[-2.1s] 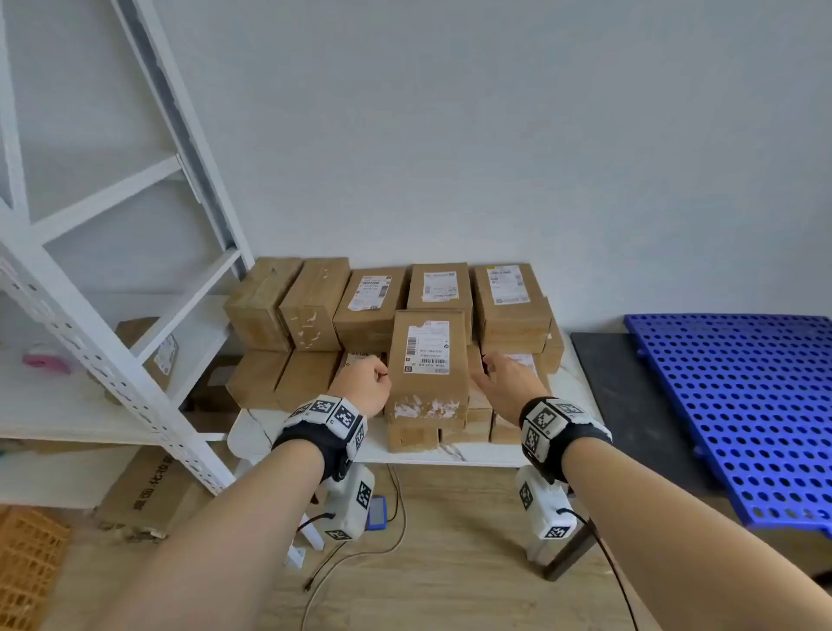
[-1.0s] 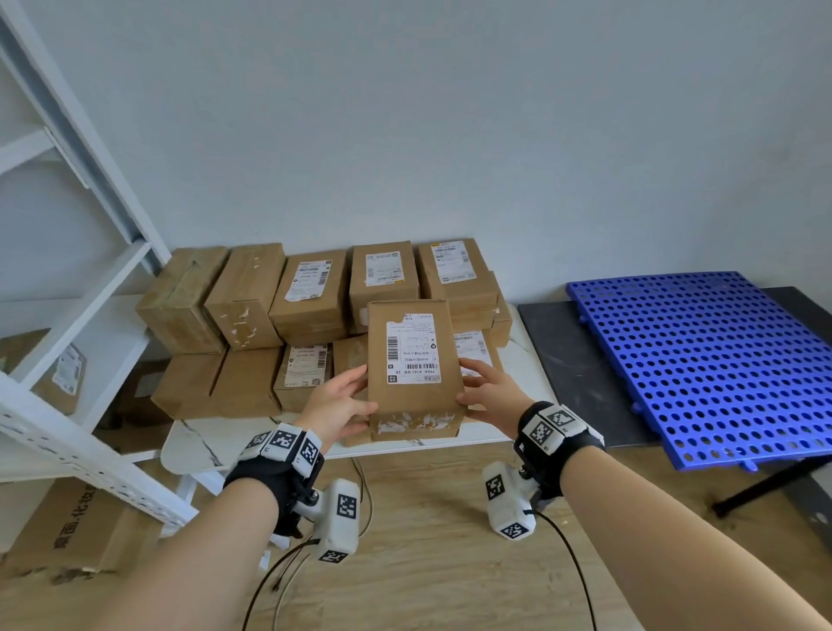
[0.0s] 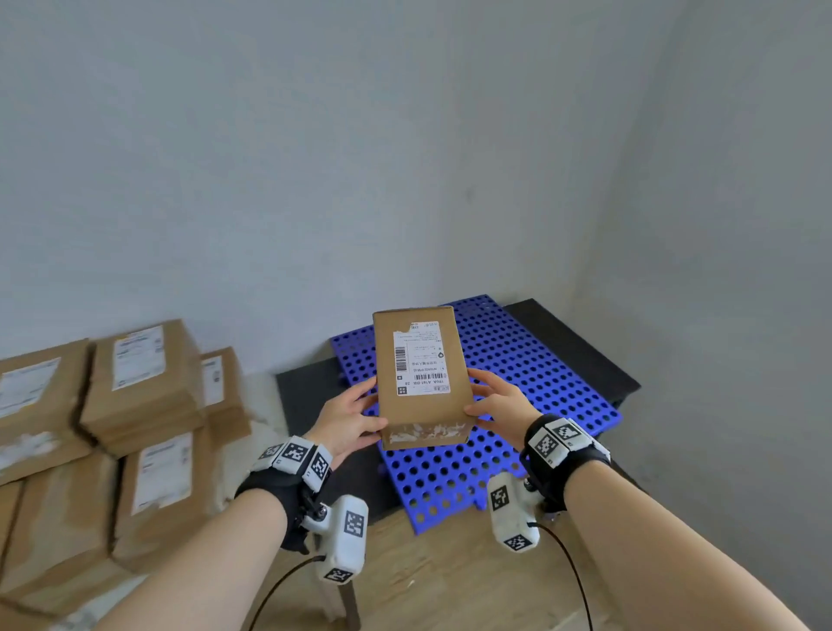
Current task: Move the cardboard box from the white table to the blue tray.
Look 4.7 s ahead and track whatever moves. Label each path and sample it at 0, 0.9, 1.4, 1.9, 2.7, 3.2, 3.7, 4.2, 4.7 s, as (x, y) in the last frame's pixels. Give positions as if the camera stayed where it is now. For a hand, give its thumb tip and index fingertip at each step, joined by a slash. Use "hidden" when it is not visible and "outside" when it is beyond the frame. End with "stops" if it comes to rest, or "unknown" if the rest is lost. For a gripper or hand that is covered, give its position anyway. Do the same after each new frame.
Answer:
cardboard box with torn white label: (421, 375) (483, 318) (486, 321) (482, 325) (487, 317) stops
left hand: (381, 431)/(375, 384) (481, 330)/(467, 313) (495, 327)/(479, 313) (494, 326)/(478, 314) (452, 292)/(437, 298) (309, 348)/(296, 351) (115, 383)/(109, 393) (83, 411)/(84, 413) (112, 423)/(106, 415)
right hand: (469, 415)/(461, 378) (528, 320)/(514, 304) (534, 319)/(517, 303) (530, 318)/(518, 305) (494, 280)/(490, 286) (369, 321)/(368, 321) (197, 350)/(198, 346) (179, 372)/(189, 364) (185, 389)/(189, 373)

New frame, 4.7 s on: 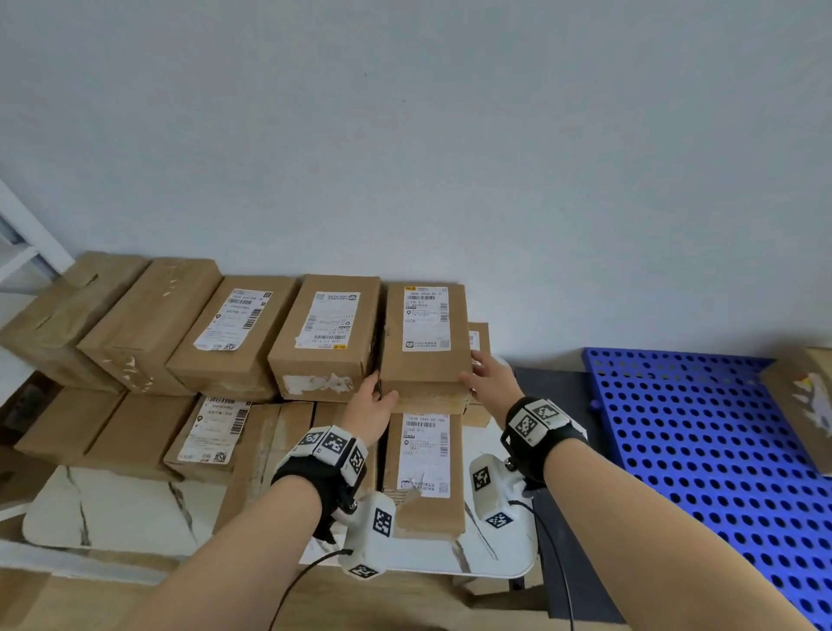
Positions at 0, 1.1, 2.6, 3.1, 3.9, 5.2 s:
cardboard box with yellow-cornered label: (425, 342) (566, 395) (732, 407) (733, 406) (742, 404) (746, 391)
left hand: (397, 392)/(384, 372) (530, 430)/(514, 403) (751, 447)/(731, 415) (759, 445)/(734, 413) (778, 444)/(749, 410) (740, 538)/(694, 514)
right hand: (461, 378)/(461, 355) (621, 459)/(625, 417) outside/(818, 419) outside/(831, 411) outside (821, 509)/(785, 474)

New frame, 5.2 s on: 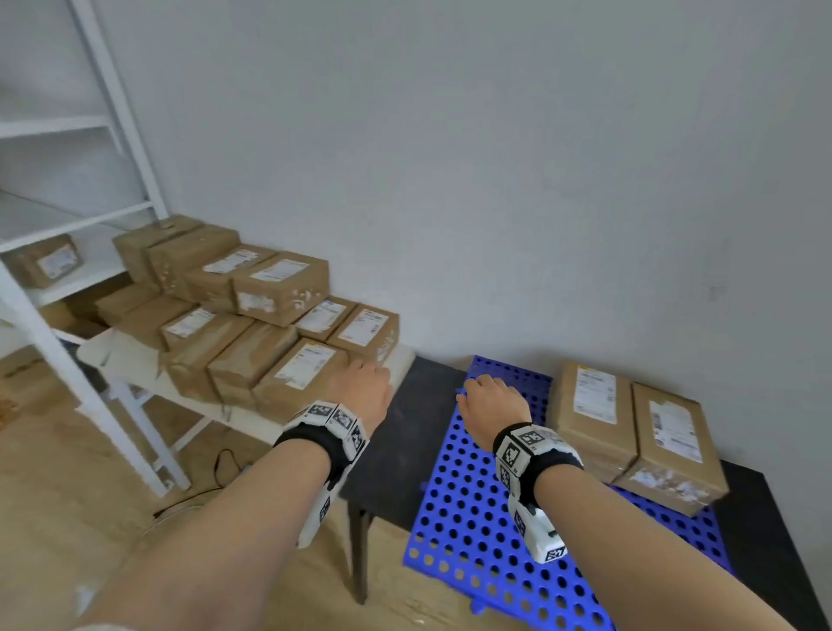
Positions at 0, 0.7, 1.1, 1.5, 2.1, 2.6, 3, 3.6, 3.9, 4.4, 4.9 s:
cardboard box with white-patched end: (282, 285) (282, 285) (282, 285) (282, 285) (285, 286) (298, 279) (344, 314) (458, 386) (480, 402) (487, 405) (489, 403)
left hand: (390, 379)/(384, 374) (186, 355)/(195, 356) (191, 298)/(193, 303) (213, 277)/(223, 275) (237, 277)/(248, 274) (234, 283)/(248, 271) (271, 323)/(289, 301) (396, 395)/(411, 366) (428, 407)/(439, 381) (449, 408)/(456, 384) (457, 409)/(461, 381)
right hand: (460, 390)/(468, 384) (244, 362)/(260, 362) (244, 305)/(257, 307) (262, 281)/(277, 281) (279, 292)/(300, 287) (284, 300)/(305, 278) (332, 351)/(355, 323) (459, 435)/(482, 402) (488, 442)/(507, 412) (505, 435)/(519, 409) (515, 420)/(517, 393)

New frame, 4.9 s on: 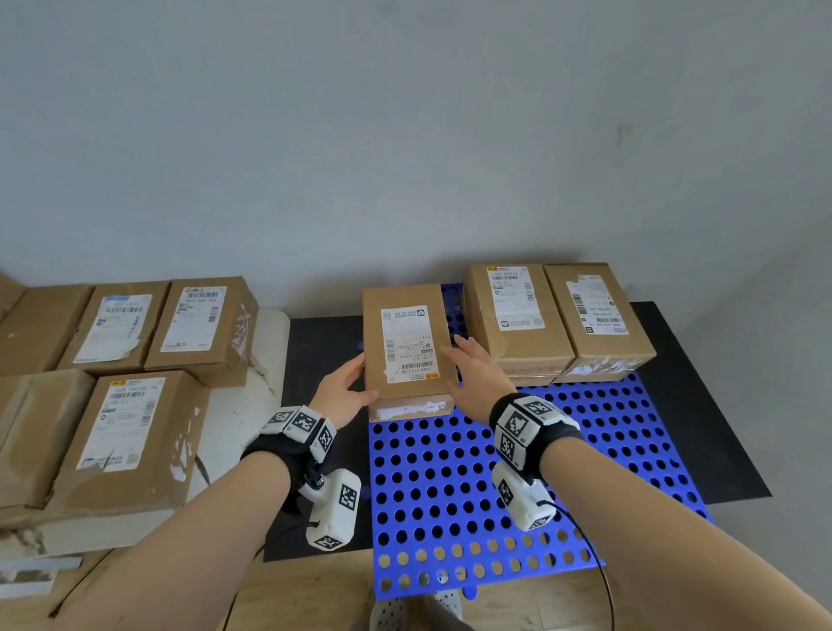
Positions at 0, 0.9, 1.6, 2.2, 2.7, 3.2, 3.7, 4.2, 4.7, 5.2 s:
cardboard box with white-patched end: (407, 349) (429, 326) (426, 317) stops
left hand: (376, 394)/(367, 350) (409, 372)/(391, 330) (387, 337)/(377, 316) (169, 335)/(160, 314) outside outside outside outside outside outside
right hand: (450, 377)/(440, 340) (479, 363)/(467, 336) (460, 327)/(458, 316) (282, 304)/(283, 292) outside outside outside outside outside outside

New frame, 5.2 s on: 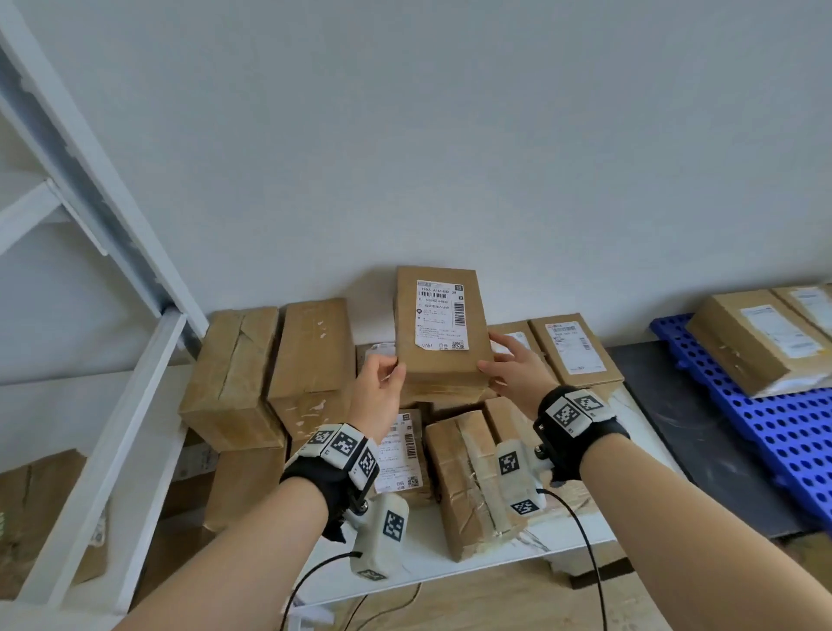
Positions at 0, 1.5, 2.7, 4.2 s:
cardboard box with barcode label: (442, 333) outside outside outside
left hand: (400, 367)/(399, 364) outside outside outside
right hand: (478, 368)/(481, 337) outside outside outside

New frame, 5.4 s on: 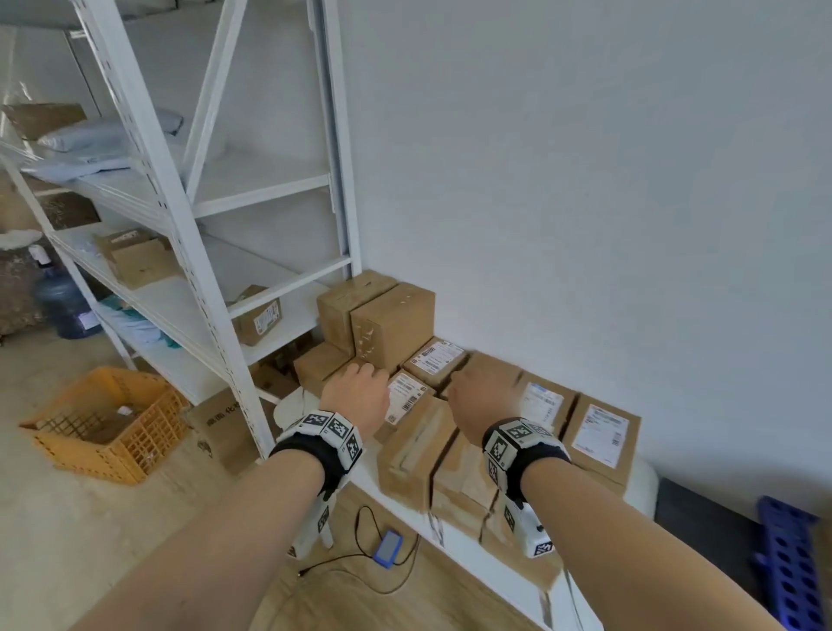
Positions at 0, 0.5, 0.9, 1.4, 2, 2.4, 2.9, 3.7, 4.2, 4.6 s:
taped cardboard box: (393, 325) (393, 325) (393, 325) (396, 321) (399, 327) (404, 316) (475, 328) outside outside outside
left hand: (390, 386)/(385, 383) (347, 328)/(348, 328) (351, 308)/(357, 310) (356, 313)/(358, 309) (358, 318)/(363, 321) (353, 313)/(362, 308) (404, 339)/(417, 323) outside outside outside
right hand: (459, 387)/(460, 384) (388, 334)/(394, 334) (382, 315)/(400, 313) (382, 326)/(405, 323) (388, 334)/(409, 325) (388, 334)/(409, 319) (455, 377)/(485, 347) outside outside outside

